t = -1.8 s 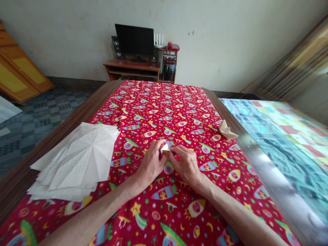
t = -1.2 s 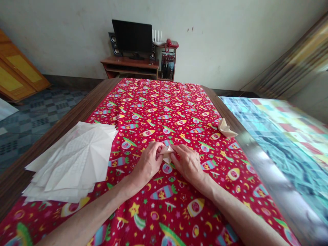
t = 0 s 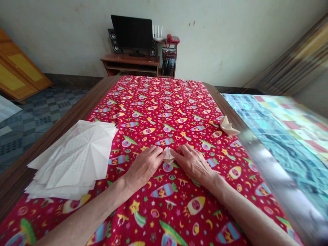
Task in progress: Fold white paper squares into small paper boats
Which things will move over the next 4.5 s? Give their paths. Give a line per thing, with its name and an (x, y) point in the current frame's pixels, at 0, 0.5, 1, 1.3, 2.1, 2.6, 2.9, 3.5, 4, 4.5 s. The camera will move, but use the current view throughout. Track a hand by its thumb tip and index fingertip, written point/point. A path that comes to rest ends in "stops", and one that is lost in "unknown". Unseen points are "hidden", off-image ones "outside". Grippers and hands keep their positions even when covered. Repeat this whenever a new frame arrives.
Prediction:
small folded paper boat: (168, 155) (168, 155) (168, 156) (169, 155) (168, 155) (167, 150) (165, 147) (169, 151) (170, 151) (169, 148)
left hand: (163, 160)/(168, 156) (162, 158)/(164, 160) (163, 155)/(162, 158) (166, 154)/(160, 157) (162, 155)/(157, 156) (164, 152)/(162, 149) (160, 148)/(163, 145) (167, 152)/(168, 150) (166, 150)/(169, 149) (165, 147)/(170, 147)
right hand: (176, 159)/(171, 153) (176, 159)/(172, 158) (174, 153)/(175, 157) (173, 153)/(176, 157) (173, 154)/(176, 156) (171, 153)/(175, 161) (169, 154)/(172, 159) (176, 153)/(172, 152) (177, 152)/(172, 150) (178, 151)/(173, 148)

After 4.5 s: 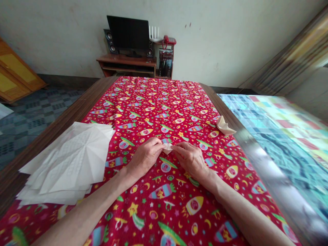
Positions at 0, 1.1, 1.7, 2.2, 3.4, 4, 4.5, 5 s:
small folded paper boat: (167, 148) (168, 156) (168, 156) (168, 157) (167, 157) (167, 156) (169, 157) (170, 157)
left hand: (163, 148)/(167, 147) (167, 161)/(168, 158) (166, 161)/(165, 162) (163, 155)/(161, 158) (163, 156)/(157, 157) (162, 151)/(161, 152) (167, 153)/(168, 153) (168, 148)/(167, 152)
right hand: (176, 151)/(170, 149) (177, 159)/(172, 157) (175, 161)/(171, 162) (173, 154)/(175, 159) (169, 156)/(175, 156) (173, 156)/(176, 157) (171, 155)/(171, 153) (176, 149)/(175, 154)

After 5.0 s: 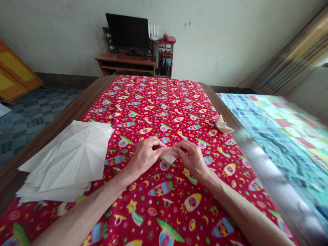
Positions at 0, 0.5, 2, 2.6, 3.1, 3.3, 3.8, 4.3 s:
small folded paper boat: (169, 155) (168, 144) (170, 149) stops
left hand: (167, 147)/(166, 150) (158, 137)/(156, 141) (159, 165)/(172, 153) (160, 166)/(174, 155) (162, 165)/(171, 153) (162, 165)/(170, 151) (157, 164)/(166, 152) (154, 161)/(159, 150)
right hand: (174, 147)/(174, 152) (183, 140)/(182, 143) (182, 146)/(182, 150) (177, 156)/(168, 149) (170, 165)/(166, 148) (169, 165)/(165, 148) (174, 165)/(169, 151) (179, 162)/(174, 153)

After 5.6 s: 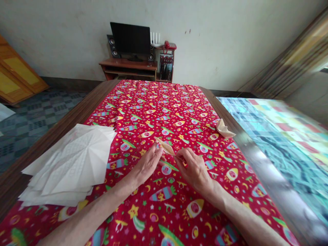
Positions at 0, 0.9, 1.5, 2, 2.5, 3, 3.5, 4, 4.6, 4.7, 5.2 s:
small folded paper boat: (166, 147) (169, 163) (168, 163) (166, 162) (171, 159) (230, 122) (229, 125) (224, 127) stops
left hand: (162, 148)/(164, 145) (165, 161)/(172, 151) (164, 162)/(172, 150) (162, 161)/(165, 161) (170, 158)/(172, 150) (169, 158)/(173, 152) (167, 160)/(175, 159) (167, 161)/(176, 161) stops
right hand: (177, 158)/(176, 161) (173, 159)/(173, 158) (173, 160)/(176, 158) (170, 164)/(167, 161) (176, 158)/(169, 157) (234, 120)/(232, 118) (235, 124)/(232, 123) (227, 125)/(225, 124) (223, 128)/(223, 132) (223, 128)/(223, 132) (226, 124)/(227, 127)

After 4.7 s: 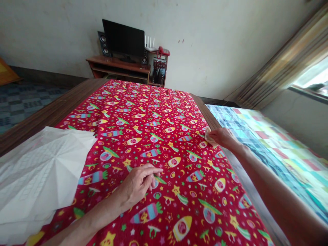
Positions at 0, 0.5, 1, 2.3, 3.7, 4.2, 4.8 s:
creased white paper square: (51, 165) (51, 165) (51, 165) (52, 164) (80, 162) stops
left hand: (154, 173)/(164, 173) (155, 173)/(164, 174) (149, 174)/(161, 173) (60, 200)/(66, 174) (95, 185)/(91, 190) (97, 199)/(95, 188) (97, 192)/(97, 187)
right hand: (212, 136)/(212, 140) (215, 132)/(215, 135) (183, 156)/(186, 164) (170, 165)/(172, 169) stops

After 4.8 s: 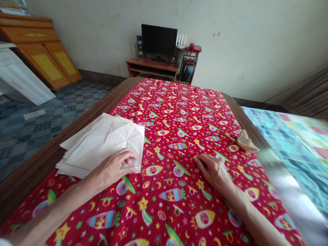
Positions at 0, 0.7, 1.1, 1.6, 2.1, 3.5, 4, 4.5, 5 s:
creased white paper square: (124, 141) (141, 143) (170, 152) (172, 153) (178, 161) (180, 155) stops
creased white paper square: hidden (114, 148) (122, 147) stops
left hand: (136, 166)/(135, 163) (149, 168)/(151, 172) (179, 184)/(176, 186) (161, 170)/(168, 168) (166, 178)/(176, 172) (165, 156)/(161, 159) (181, 170)/(189, 158) stops
right hand: (196, 160)/(196, 163) (194, 163)/(190, 160) (188, 169)/(181, 162) (192, 166)/(185, 160) (202, 178)/(186, 171) (193, 155)/(196, 163) (193, 153)/(196, 162) (193, 152)/(195, 159) (193, 152)/(195, 159)

